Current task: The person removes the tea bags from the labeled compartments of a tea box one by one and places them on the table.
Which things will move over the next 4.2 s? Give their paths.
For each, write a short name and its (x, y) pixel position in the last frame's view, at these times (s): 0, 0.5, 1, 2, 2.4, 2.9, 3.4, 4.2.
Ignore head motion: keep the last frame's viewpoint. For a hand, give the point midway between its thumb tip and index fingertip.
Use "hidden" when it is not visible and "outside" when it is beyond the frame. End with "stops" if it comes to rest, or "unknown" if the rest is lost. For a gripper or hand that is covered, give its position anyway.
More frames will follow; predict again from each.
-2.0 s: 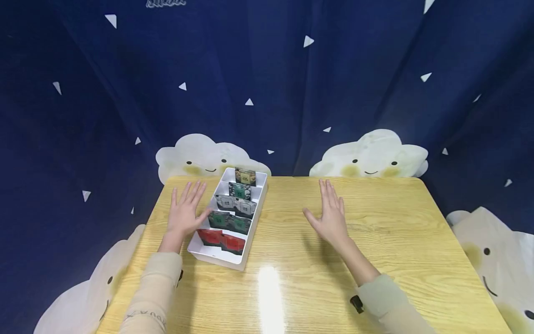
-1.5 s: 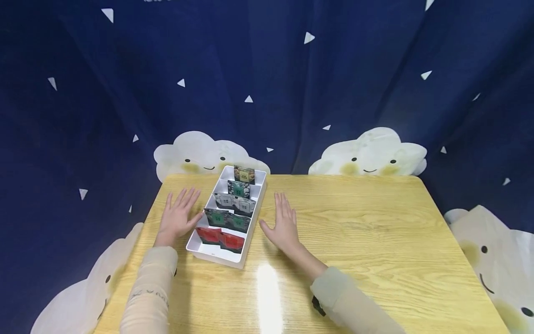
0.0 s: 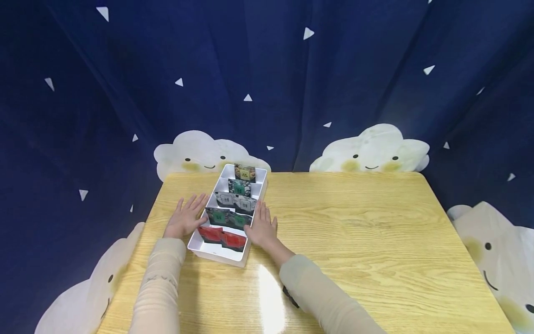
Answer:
white compartment tea box: (229, 215) (230, 219) (231, 223) (236, 229) (239, 233) (242, 237) (246, 241) (250, 248)
red tea bag: (234, 241) (238, 245) (241, 251) (248, 258) (251, 264) (255, 270) (258, 276) (262, 283)
red tea bag: (211, 235) (213, 240) (216, 247) (222, 257) (225, 261) (228, 267) (232, 273) (236, 279)
green tea bag: (239, 221) (242, 223) (244, 228) (250, 235) (253, 240) (255, 245) (259, 251) (264, 256)
green tea bag: (219, 216) (219, 220) (221, 226) (225, 234) (227, 239) (229, 244) (233, 249) (238, 254)
left hand: (211, 207) (210, 211) (210, 217) (214, 225) (217, 228) (219, 234) (222, 239) (226, 244)

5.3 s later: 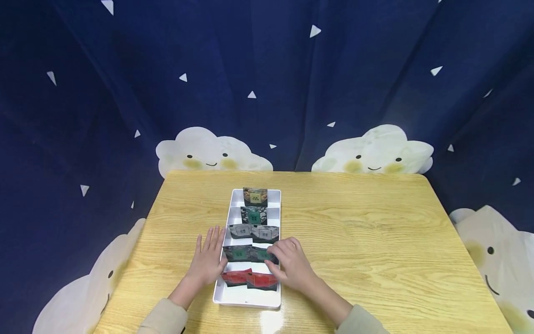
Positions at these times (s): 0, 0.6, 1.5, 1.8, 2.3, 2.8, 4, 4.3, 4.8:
red tea bag: (262, 281) (262, 281) (261, 280) (259, 277) (270, 244) (299, 217) (296, 224) stops
right hand: (269, 256) (261, 274) (262, 274) (263, 269) (276, 235) (304, 209) (298, 213) stops

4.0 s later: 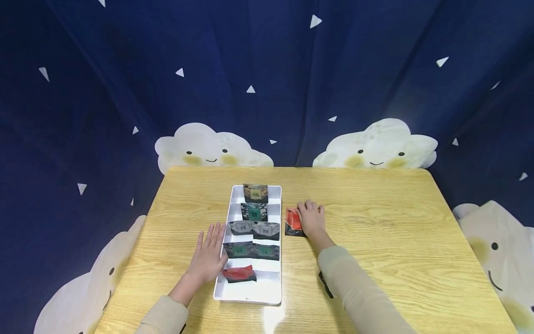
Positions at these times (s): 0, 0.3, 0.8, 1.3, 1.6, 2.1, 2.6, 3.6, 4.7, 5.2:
red tea bag: (239, 274) (239, 274) (239, 274) (239, 274) (239, 274) (239, 274) (239, 274) (237, 274) (248, 260) (277, 230)
right hand: (299, 210) (299, 210) (299, 210) (299, 198) (286, 202) (258, 234) (243, 264) (243, 267) (257, 252) (287, 224)

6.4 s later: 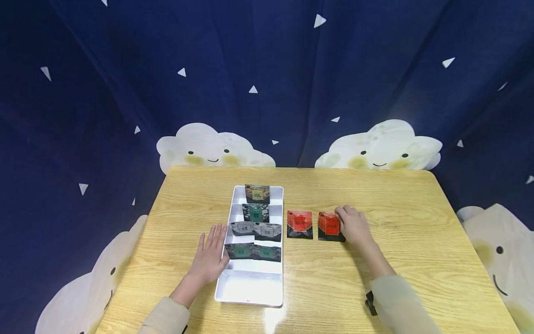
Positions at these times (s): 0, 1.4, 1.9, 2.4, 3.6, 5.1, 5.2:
green tea bag: (267, 252) (267, 252) (267, 252) (267, 252) (264, 253) (302, 218) (311, 215)
right hand: (338, 216) (333, 213) (330, 209) (297, 216) (268, 246) (311, 211) (321, 209)

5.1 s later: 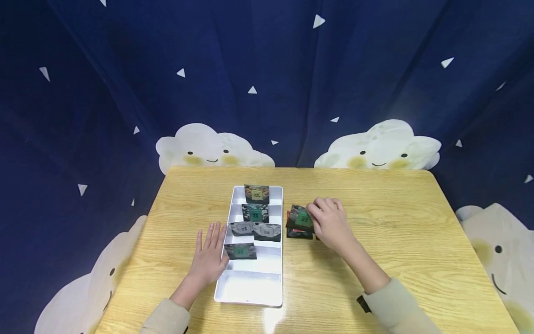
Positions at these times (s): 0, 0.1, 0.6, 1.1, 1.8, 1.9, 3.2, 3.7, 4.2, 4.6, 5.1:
green tea bag: (301, 218) (310, 215) (351, 219) (359, 228) (352, 228) (353, 228) hidden (355, 229) stops
right hand: (311, 211) (321, 209) (361, 213) (365, 219) (359, 217) (359, 217) (338, 200) (293, 210) (254, 235) (245, 243) (245, 242)

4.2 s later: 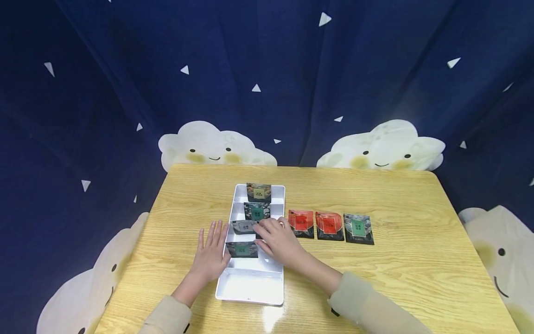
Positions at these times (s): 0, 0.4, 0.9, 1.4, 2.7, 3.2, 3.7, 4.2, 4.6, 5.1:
green tea bag: (242, 250) (242, 250) (240, 249) (241, 249) (290, 220) (340, 215) (380, 221) (389, 230) (386, 232) (383, 230)
right hand: (256, 234) (247, 242) (247, 241) (249, 241) (301, 213) (350, 209) (391, 213) (399, 219) (397, 220) (392, 220)

